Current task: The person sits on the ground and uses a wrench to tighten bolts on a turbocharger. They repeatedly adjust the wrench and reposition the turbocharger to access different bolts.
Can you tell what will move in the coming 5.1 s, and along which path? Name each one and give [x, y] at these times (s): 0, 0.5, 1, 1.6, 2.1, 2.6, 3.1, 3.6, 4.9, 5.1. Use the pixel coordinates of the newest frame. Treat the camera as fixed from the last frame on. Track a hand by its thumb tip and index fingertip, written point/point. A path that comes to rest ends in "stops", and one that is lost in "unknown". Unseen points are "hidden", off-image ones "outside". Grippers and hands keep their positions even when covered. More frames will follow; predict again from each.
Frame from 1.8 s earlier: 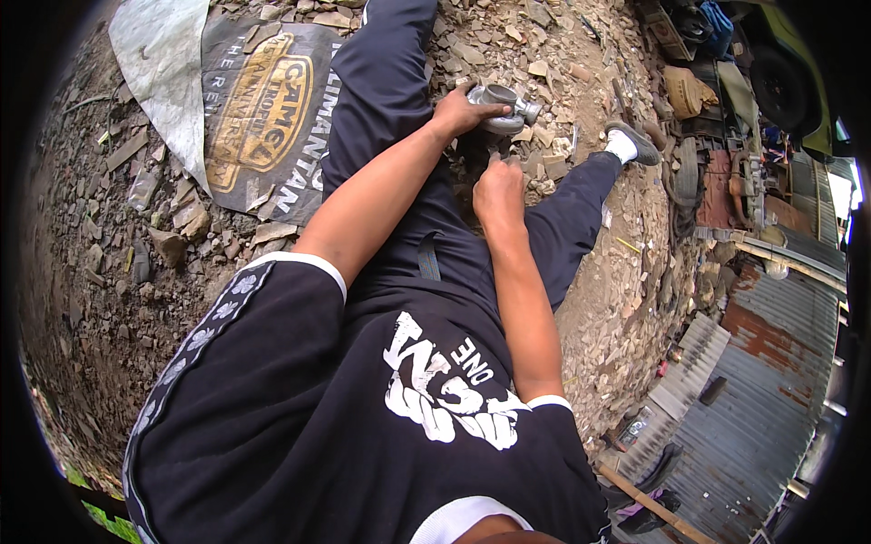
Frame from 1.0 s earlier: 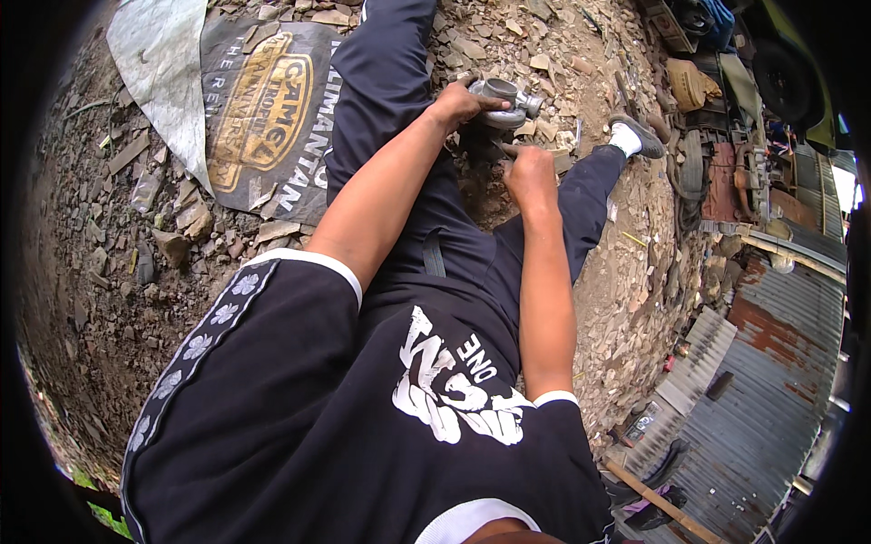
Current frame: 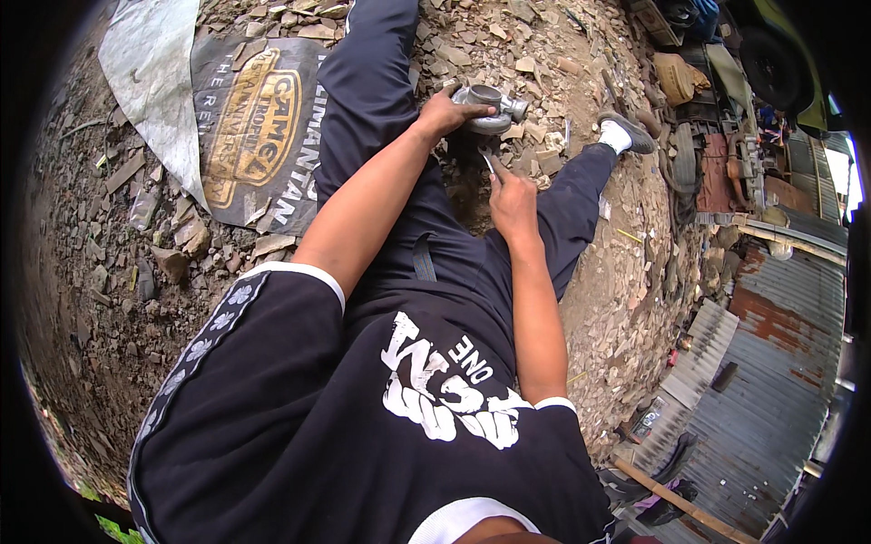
left hand: [495, 113]/[461, 85] [493, 112]/[460, 87] [502, 114]/[466, 87] [495, 114]/[466, 88] [495, 120]/[454, 87] [499, 97]/[477, 76] [489, 96]/[466, 80] stops
right hand: [497, 175]/[495, 156] [488, 173]/[488, 157] [485, 164]/[484, 162] [507, 160]/[504, 144] [497, 174]/[495, 159] [508, 178]/[506, 161] [493, 177]/[492, 160] [473, 175]/[479, 155] [468, 179]/[480, 160] [468, 180]/[481, 159]

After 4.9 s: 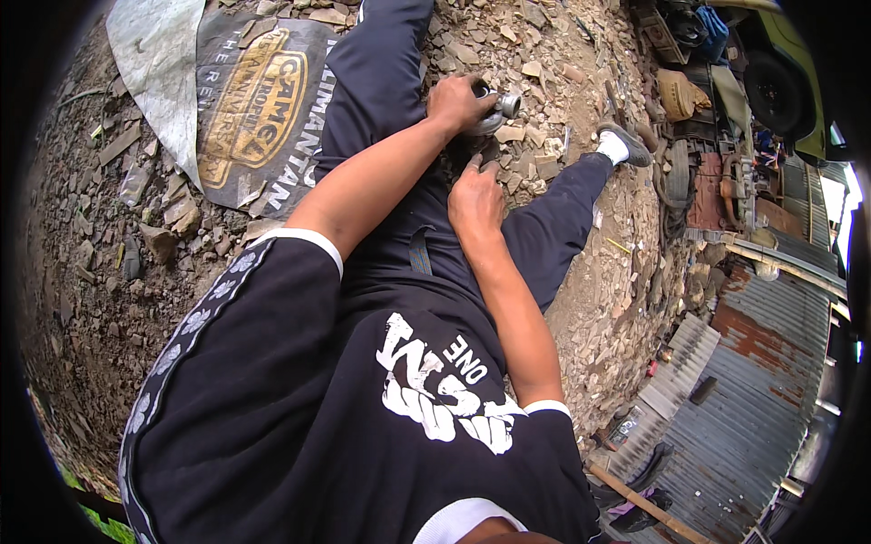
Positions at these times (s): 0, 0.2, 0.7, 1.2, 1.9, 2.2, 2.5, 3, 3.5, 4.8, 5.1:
silver wrench: [483, 162] [482, 162] [481, 161] [491, 155] [503, 149] [503, 176] [500, 164] [489, 188] [494, 171] [499, 151] [510, 155]
right hand: [468, 177]/[481, 159] [468, 179]/[482, 159] [468, 174]/[478, 160] [467, 166]/[476, 161] [511, 151]/[512, 142] [517, 190]/[520, 179] [509, 175]/[513, 166] [497, 199]/[508, 191] [499, 176]/[500, 166] [510, 156]/[510, 148] [524, 160]/[526, 158]

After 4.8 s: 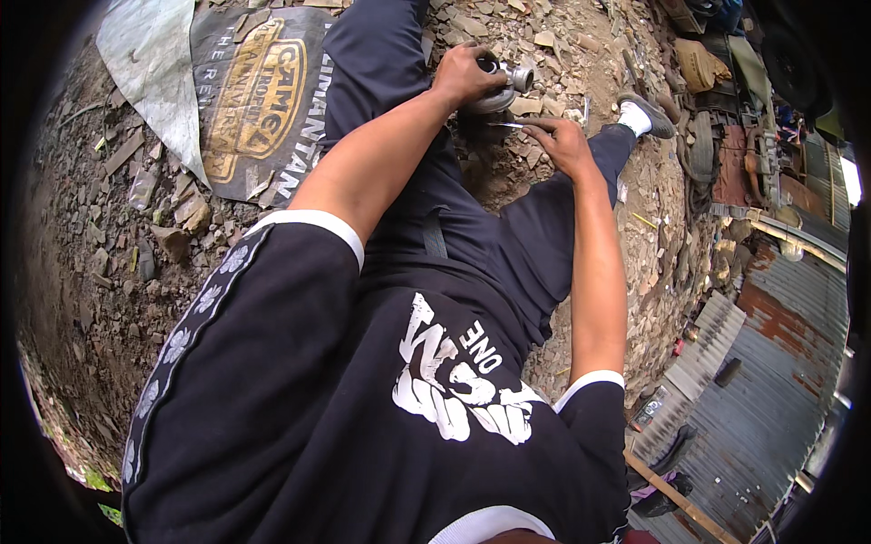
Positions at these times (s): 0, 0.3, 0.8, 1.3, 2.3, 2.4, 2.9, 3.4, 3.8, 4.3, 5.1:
metal turbocharger: [497, 99] [492, 103] [493, 97] [496, 98] [504, 87] [500, 84] [488, 79] [498, 84] [497, 83] [501, 86] [500, 92]
silver wrench: [514, 125] [526, 128] [499, 150] [542, 136] [688, 193] [689, 198] [593, 95] [525, 109] [520, 110] [515, 112] [525, 116]
left hand: [504, 78]/[489, 58] [501, 79]/[484, 58] [503, 77]/[485, 58] [505, 77]/[487, 56] [529, 60]/[507, 47] [522, 53]/[502, 43] [508, 45]/[488, 37] [514, 54]/[492, 49] [515, 53]/[494, 48] [518, 56]/[494, 48] [515, 62]/[492, 54]
right hand: [526, 129]/[526, 121] [540, 133]/[543, 131] [495, 161]/[493, 153] [542, 152]/[536, 139] [676, 207]/[662, 203] [683, 195]/[671, 192] [609, 110]/[602, 110] [536, 117]/[536, 117] [535, 118]/[528, 110] [537, 116]/[527, 108] [542, 129]/[540, 131]

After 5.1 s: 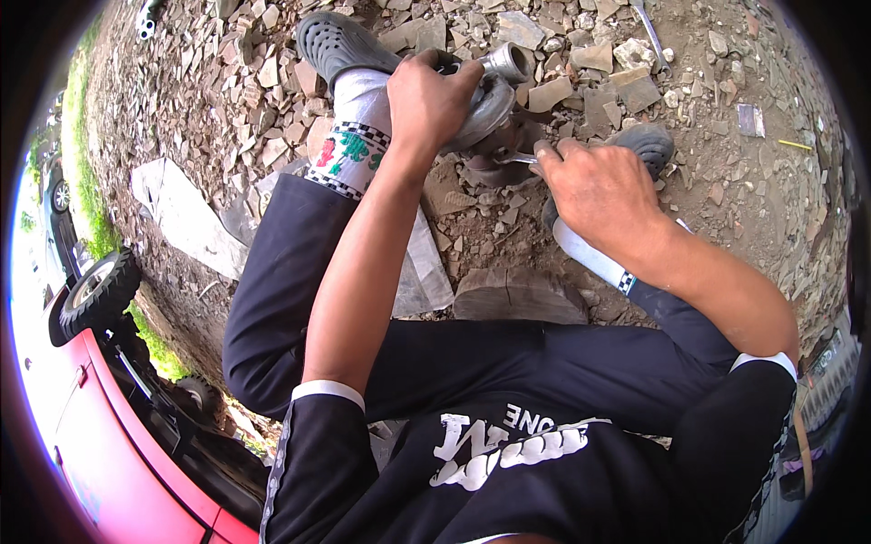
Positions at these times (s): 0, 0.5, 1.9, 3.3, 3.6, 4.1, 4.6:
metal turbocharger: [490, 118] [507, 128] [516, 134] [522, 136] [524, 137] [525, 139] [508, 136]
silver wrench: [525, 158] [532, 155] [533, 166] [566, 178] [550, 176] [536, 187] [528, 171]
left hand: [473, 68]/[448, 67] [499, 76]/[469, 69] [521, 86]/[491, 71] [532, 85]/[496, 68] [534, 87]/[497, 68] [535, 86]/[500, 68] [509, 86]/[483, 68]
right hand: [557, 166]/[562, 161] [543, 152]/[557, 139] [540, 169]/[542, 151] [566, 193]/[573, 180] [560, 187]/[562, 178] [541, 197]/[547, 186] [531, 177]/[552, 163]

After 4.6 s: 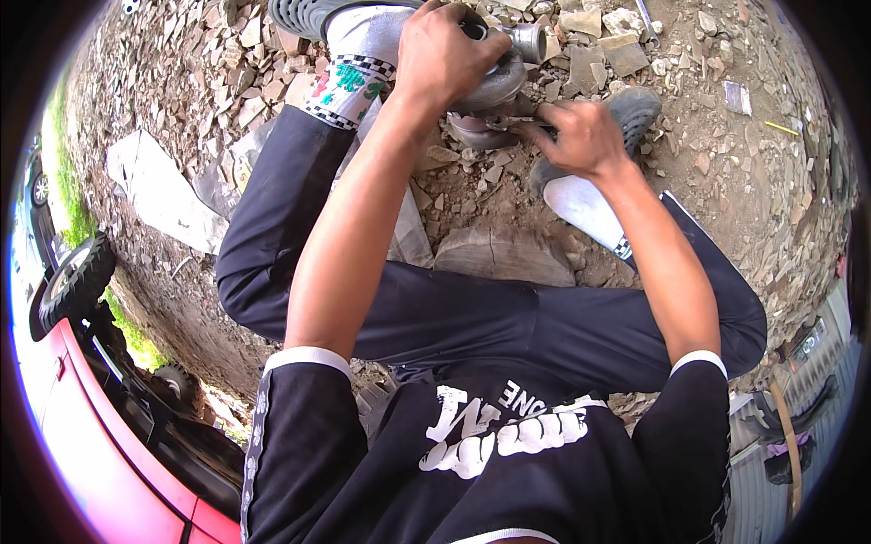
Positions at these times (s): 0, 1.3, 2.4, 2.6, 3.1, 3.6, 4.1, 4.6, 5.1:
metal turbocharger: [495, 86] [512, 97] stops
silver wrench: [514, 124] [530, 152] [521, 150] [520, 149] [526, 137] [526, 125] [524, 143] [523, 145] [515, 153]
left hand: [499, 36]/[473, 20] [519, 39]/[486, 24] [522, 38]/[487, 26] [519, 37]/[485, 26] [519, 41]/[485, 25] [518, 41]/[482, 24] [519, 40]/[483, 25] [519, 39]/[483, 24] [529, 42]/[491, 27]
right hand: [518, 129]/[539, 118] [543, 171]/[545, 173] [540, 174]/[540, 168] [539, 172]/[538, 167] [545, 145]/[549, 145] [549, 130]/[544, 118] [540, 156]/[538, 144] [535, 156]/[535, 144] [526, 170]/[526, 149]

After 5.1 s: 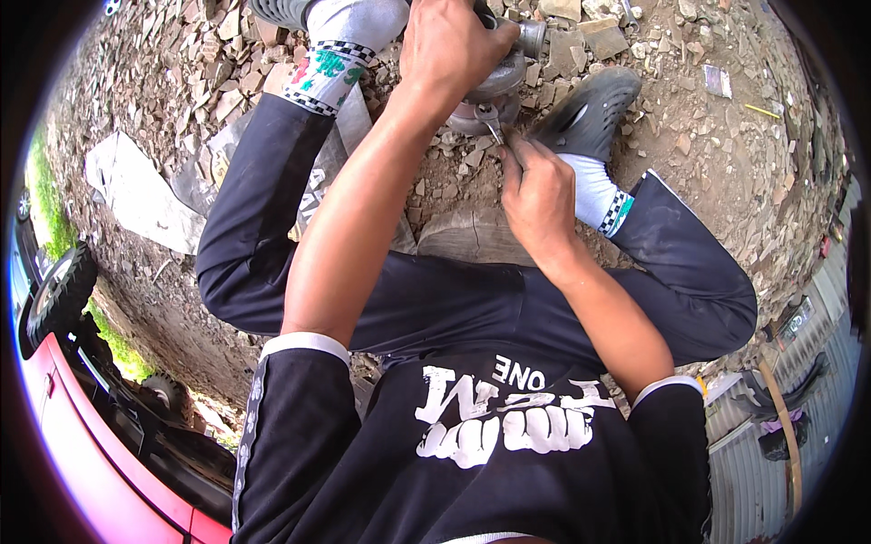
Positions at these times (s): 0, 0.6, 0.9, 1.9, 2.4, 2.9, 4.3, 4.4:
silver wrench: [497, 135] [491, 139] [519, 149] [508, 129] [507, 134] [504, 130] [517, 129] [522, 127]
right hand: [509, 150]/[508, 130] [499, 162]/[502, 132] [519, 175]/[524, 142] [505, 138]/[494, 147] [505, 139]/[491, 144] [507, 147]/[503, 132] [526, 141]/[518, 137] [527, 137]/[521, 145]

